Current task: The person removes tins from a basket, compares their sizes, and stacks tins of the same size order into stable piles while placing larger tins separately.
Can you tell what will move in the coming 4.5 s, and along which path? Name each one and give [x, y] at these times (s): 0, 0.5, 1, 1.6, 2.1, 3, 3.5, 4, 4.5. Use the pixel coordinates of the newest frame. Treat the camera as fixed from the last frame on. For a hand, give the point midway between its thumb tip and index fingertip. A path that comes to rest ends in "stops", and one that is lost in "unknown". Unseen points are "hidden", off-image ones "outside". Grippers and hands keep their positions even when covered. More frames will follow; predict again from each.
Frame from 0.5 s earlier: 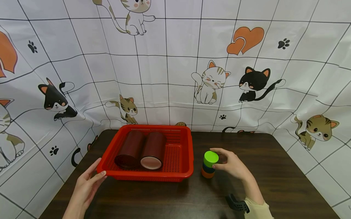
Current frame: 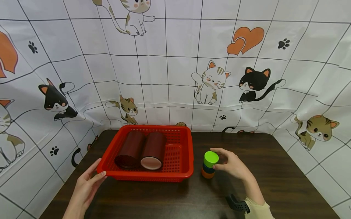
right hand: [209, 158] [209, 152] [200, 138] [178, 130] [164, 131] [151, 147] [148, 151] [147, 156] [149, 158]

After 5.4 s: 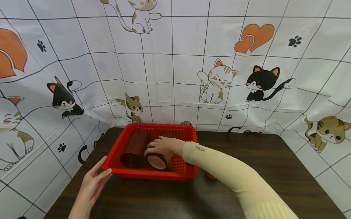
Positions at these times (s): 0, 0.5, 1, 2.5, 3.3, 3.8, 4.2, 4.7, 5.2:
large maroon tin with white lid: [161, 152] [162, 152] [162, 152] [164, 144] [179, 126] [204, 121] [231, 123] [247, 131] [252, 139]
right hand: [154, 161] [155, 162] [153, 160] [154, 138] [177, 116] [204, 109] [232, 111] [249, 119] [254, 128]

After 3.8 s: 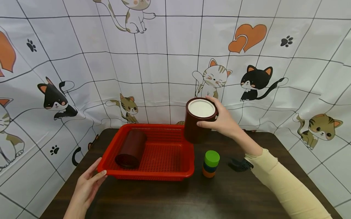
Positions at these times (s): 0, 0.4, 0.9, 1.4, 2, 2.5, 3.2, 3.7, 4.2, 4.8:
large maroon tin with white lid: [199, 120] [226, 122] [242, 129] [247, 138] [244, 152] [243, 157] [244, 161] stops
right hand: [199, 109] [227, 111] [244, 118] [249, 127] [248, 142] [246, 147] [245, 149] stops

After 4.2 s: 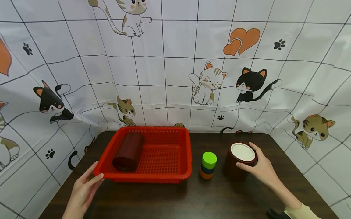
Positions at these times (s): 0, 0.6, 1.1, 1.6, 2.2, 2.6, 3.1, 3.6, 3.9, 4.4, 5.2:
large maroon tin with white lid: [239, 161] [238, 162] [238, 162] [231, 163] stops
right hand: [241, 151] [241, 152] [241, 152] [241, 147] [230, 133] [212, 129] [188, 128] [168, 128] [155, 130] [137, 134] [124, 151]

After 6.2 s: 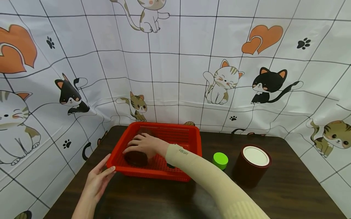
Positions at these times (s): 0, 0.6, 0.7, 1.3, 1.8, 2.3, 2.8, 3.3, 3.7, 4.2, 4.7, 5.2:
large all-maroon tin: [140, 148] [145, 150] [146, 150] [146, 148] [155, 131] [168, 125] [187, 122] [213, 122] [244, 122] [280, 128] [299, 139] [299, 156]
right hand: [134, 158] [137, 159] [138, 158] [138, 144] [151, 123] [166, 115] [187, 110] [215, 110] [248, 110] [287, 117] [307, 129] [305, 145]

